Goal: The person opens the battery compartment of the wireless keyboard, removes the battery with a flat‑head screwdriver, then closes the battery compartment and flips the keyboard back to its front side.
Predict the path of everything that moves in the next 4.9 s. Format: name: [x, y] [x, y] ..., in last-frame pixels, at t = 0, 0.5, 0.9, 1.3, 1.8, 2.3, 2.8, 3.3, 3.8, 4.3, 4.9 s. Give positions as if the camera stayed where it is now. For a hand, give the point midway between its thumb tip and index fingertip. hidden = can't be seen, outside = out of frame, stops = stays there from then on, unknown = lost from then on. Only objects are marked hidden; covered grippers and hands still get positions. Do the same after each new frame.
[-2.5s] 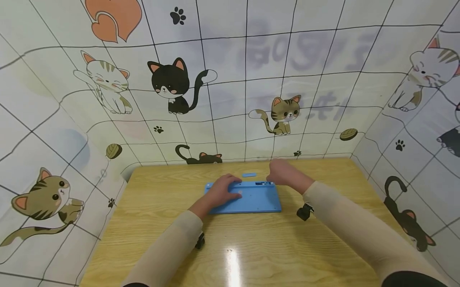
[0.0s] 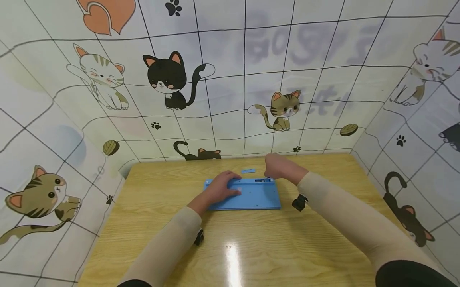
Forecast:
yellow-handled screwdriver: hidden [275, 177] [279, 178] [280, 178] [281, 176] [283, 178] [286, 175] [292, 172] [301, 179] [309, 182] [309, 185]
right hand: [273, 173] [280, 177] [281, 179] [282, 179] [284, 178] [285, 178] [290, 178] [295, 173] [303, 180] [312, 185] [313, 188]

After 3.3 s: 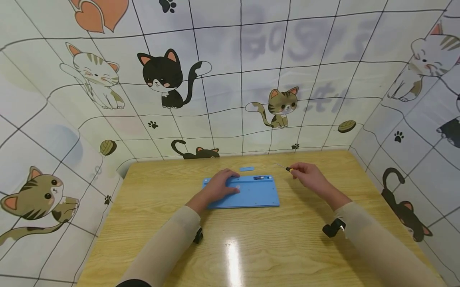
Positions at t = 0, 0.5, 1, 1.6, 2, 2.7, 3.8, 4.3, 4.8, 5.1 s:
yellow-handled screwdriver: [290, 170] [299, 176] [307, 180] [308, 182] [308, 182] [308, 186] [308, 182] stops
right hand: [293, 171] [301, 177] [311, 182] [312, 185] [311, 185] [314, 178] [264, 178] [264, 179] [263, 175] [265, 173]

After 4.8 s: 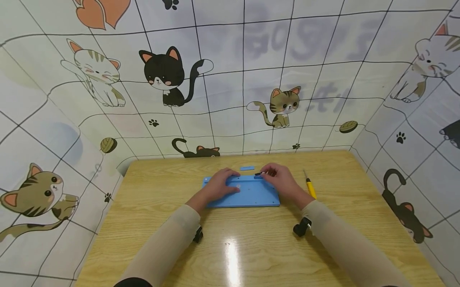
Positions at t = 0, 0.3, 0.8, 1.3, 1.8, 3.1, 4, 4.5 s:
small dark battery: [260, 173] [261, 171] [263, 165] [263, 164] [261, 167] stops
right hand: [264, 174] [266, 172] [268, 166] [267, 164] [265, 167] [265, 168] [268, 167] [270, 169]

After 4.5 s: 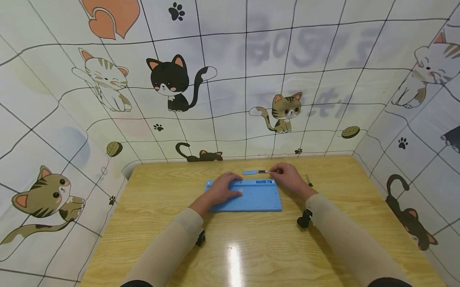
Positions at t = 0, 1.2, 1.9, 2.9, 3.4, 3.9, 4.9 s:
blue battery cover: [249, 172] [248, 173] [248, 172] [252, 173] [259, 178] [262, 180] [263, 183]
right hand: [273, 173] [252, 173] [251, 172] [257, 174] [262, 176] [266, 178] [267, 180]

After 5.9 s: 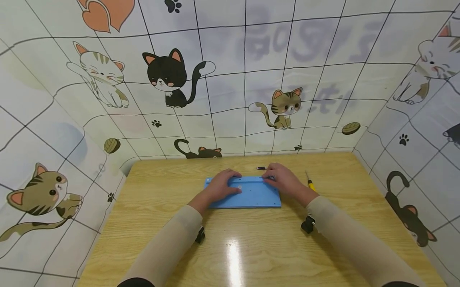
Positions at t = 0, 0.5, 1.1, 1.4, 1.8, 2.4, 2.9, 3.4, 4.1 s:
blue wireless keyboard: [243, 193] [243, 193] [243, 193] [243, 193] [242, 193] [242, 192] [242, 193] [242, 188] [240, 183]
left hand: [245, 183] [245, 183] [245, 183] [244, 183] [241, 186] [218, 193] stops
right hand: [266, 180] [266, 181] [266, 182] [265, 184] [270, 192] [272, 192] [274, 191] [275, 181] [273, 174]

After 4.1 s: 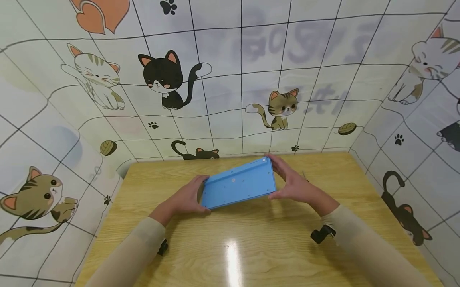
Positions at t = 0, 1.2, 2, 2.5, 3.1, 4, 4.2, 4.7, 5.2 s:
blue wireless keyboard: [238, 184] [243, 180] [243, 176] [241, 175] [245, 176] [244, 175] [242, 174] [242, 172] [241, 170]
left hand: [213, 193] [229, 188] [248, 174] [246, 173] [247, 171] [252, 156] [247, 155] [243, 151] [232, 148]
right hand: [270, 175] [268, 168] [261, 163] [256, 161] [248, 165] [246, 165] [246, 174] [253, 191] [253, 191]

